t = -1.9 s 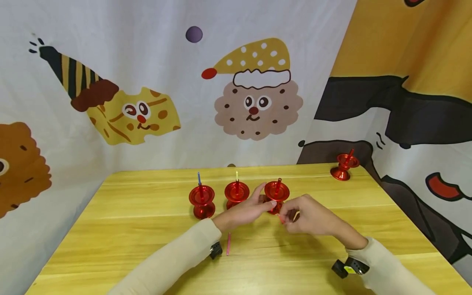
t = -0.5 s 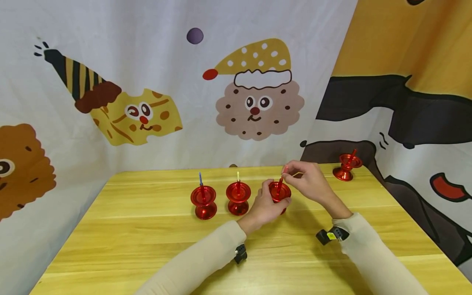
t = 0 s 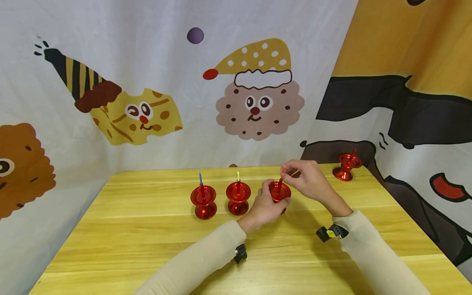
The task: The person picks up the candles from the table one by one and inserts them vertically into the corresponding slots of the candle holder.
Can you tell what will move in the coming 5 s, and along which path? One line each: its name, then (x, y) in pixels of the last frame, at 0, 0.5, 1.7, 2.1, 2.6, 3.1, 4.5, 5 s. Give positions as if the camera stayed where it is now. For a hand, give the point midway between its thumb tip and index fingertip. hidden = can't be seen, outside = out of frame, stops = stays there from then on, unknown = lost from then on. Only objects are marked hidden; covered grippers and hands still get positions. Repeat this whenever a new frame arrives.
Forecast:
thin red candle: (282, 174) (282, 174) (281, 174) (278, 175) (270, 173) (263, 172) (260, 168) (259, 167)
red metal candle holder: (279, 196) (279, 196) (279, 196) (276, 196) (269, 195) (262, 194) (260, 190) (258, 189)
red metal candle holder: (347, 166) (347, 166) (347, 166) (347, 166) (347, 166) (347, 166) (339, 167) (325, 175)
red metal candle holder: (238, 197) (238, 197) (238, 197) (238, 197) (236, 197) (230, 195) (227, 192) (227, 193)
left hand: (283, 189) (283, 189) (283, 190) (280, 189) (272, 188) (265, 188) (262, 182) (260, 188)
right hand: (284, 176) (285, 177) (284, 178) (286, 180) (305, 182) (329, 168) (346, 158) (327, 169)

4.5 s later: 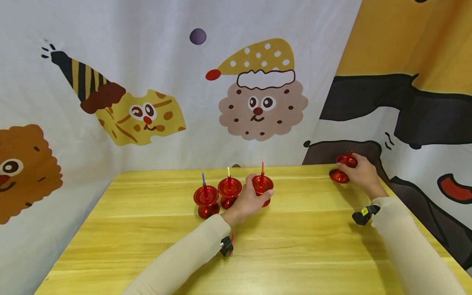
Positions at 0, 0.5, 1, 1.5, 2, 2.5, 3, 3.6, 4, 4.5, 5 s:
thin pink candle: (234, 243) (234, 243) (234, 243) (234, 243) (233, 244) (232, 238) (236, 237) (241, 233) (251, 221) (271, 198) (287, 179)
red metal candle holder: (343, 168) (328, 176) (310, 186) (297, 193) (290, 196) stops
left hand: (265, 183) (263, 188) (259, 201) (240, 224) (234, 248) (231, 245) (235, 241) (241, 236) (251, 225) (273, 204) (291, 185)
right hand: (350, 159) (331, 169) (311, 180) (298, 186) (292, 192) (295, 193) (294, 195) (294, 196) (293, 196) stops

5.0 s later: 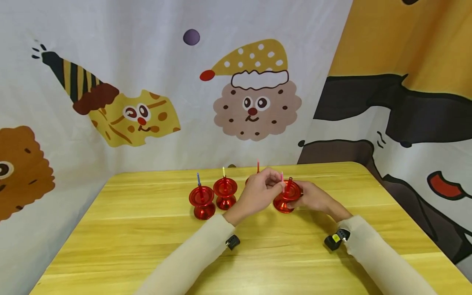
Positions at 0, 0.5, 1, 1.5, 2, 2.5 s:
thin pink candle: (282, 179) (284, 169) (288, 170) (290, 170) stops
left hand: (286, 184) (289, 170) (291, 171) (293, 171) (296, 173) (295, 175)

